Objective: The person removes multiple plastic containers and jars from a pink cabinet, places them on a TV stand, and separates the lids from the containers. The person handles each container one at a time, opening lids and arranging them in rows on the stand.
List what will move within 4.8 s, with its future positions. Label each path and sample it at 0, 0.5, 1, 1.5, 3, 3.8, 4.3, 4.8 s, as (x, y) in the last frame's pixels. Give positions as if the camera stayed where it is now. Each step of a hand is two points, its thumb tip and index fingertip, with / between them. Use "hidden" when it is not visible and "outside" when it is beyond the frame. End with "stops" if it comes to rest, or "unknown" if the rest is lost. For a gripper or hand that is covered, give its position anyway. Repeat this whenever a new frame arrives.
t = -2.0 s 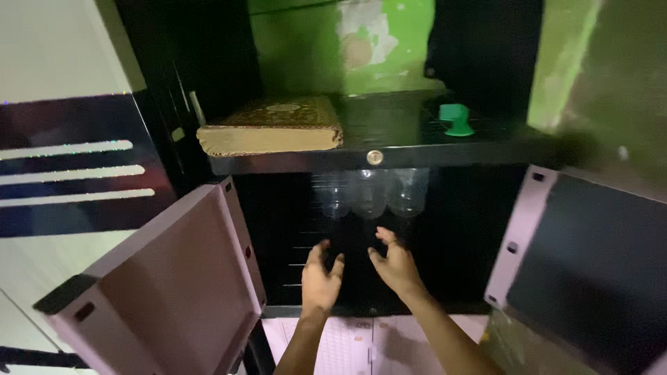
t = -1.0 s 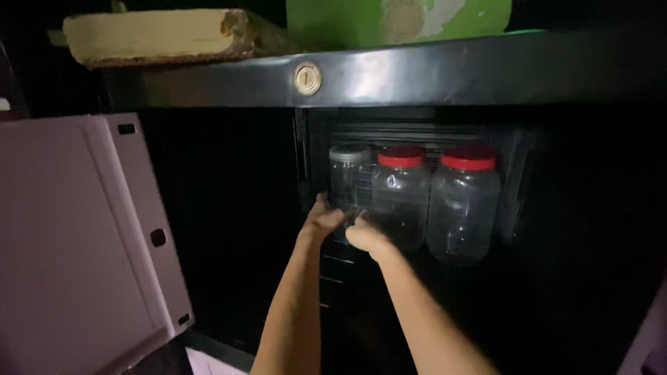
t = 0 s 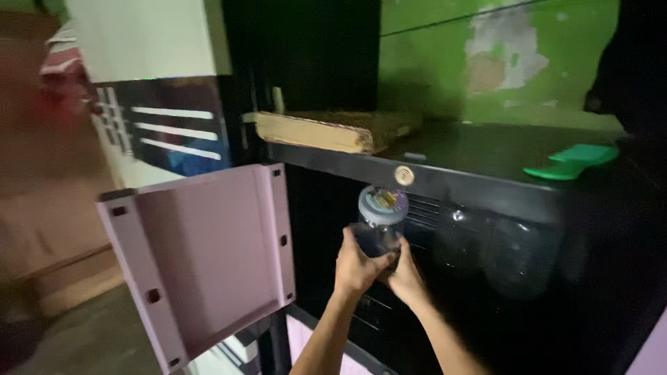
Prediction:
clear plastic jar: (379, 235) (318, 303) outside hidden hidden hidden hidden hidden
white jar lid with colorful sticker: (384, 202) (335, 268) outside hidden hidden hidden hidden hidden
left hand: (394, 254)/(362, 228) (346, 323)/(295, 267) outside unknown
right hand: (373, 272)/(399, 232) (327, 335)/(358, 281) outside unknown

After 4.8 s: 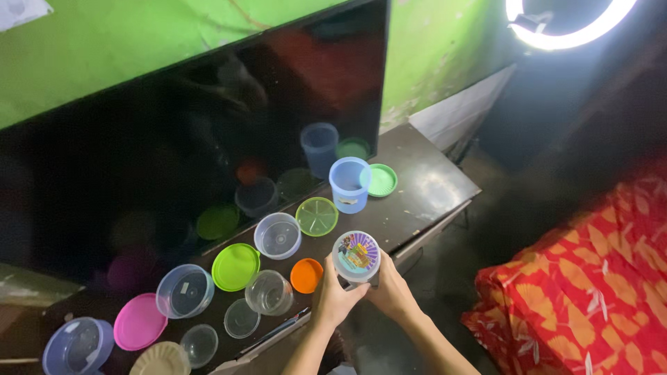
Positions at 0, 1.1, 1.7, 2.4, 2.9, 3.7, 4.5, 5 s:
clear plastic jar: (356, 271) (334, 249) (335, 248) (321, 242) stops
white jar lid with colorful sticker: (356, 255) (334, 242) (333, 242) (318, 232) stops
left hand: (369, 286)/(343, 251) (323, 272)/(315, 242) (327, 263)/(313, 241) (341, 244)/(299, 232) (336, 243)/(307, 230) (337, 239)/(313, 232) (341, 242)/(309, 232) (337, 244)/(307, 232)
right hand: (359, 288)/(372, 245) (332, 259)/(338, 230) (340, 257)/(336, 231) (312, 254)/(310, 213) (319, 251)/(312, 215) (339, 248)/(307, 228) (339, 241)/(301, 230) (334, 247)/(306, 220)

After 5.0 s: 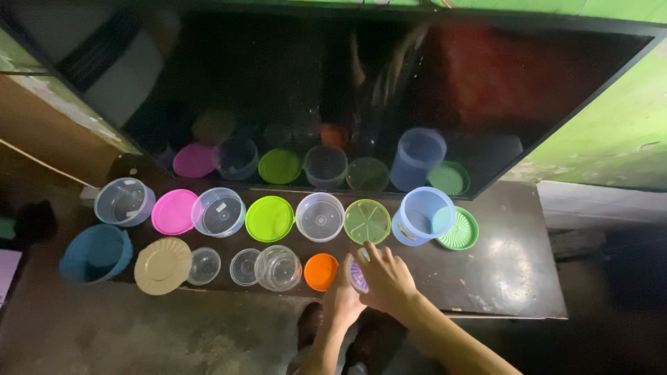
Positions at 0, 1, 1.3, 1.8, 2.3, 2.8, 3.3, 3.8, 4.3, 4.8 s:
white jar lid with colorful sticker: (367, 271) (363, 273) (362, 273) (363, 272) (366, 263) (418, 275) (403, 283) (391, 274) (396, 274) (396, 274)
left hand: (374, 287)/(350, 253) (371, 290)/(350, 255) (376, 297)/(352, 254) (369, 289)/(352, 255) (376, 300)/(347, 255) (375, 307)/(338, 262) (362, 307)/(331, 271) (358, 303)/(332, 273) (357, 308)/(330, 290) (316, 332)/(293, 315)
right hand: (368, 296)/(355, 248) (368, 302)/(351, 252) (374, 299)/(338, 271) (350, 294)/(354, 245) (363, 287)/(354, 241) (422, 264)/(415, 257) (412, 282)/(415, 276) (401, 278)/(407, 269) (398, 293)/(411, 274) (339, 347)/(337, 324)

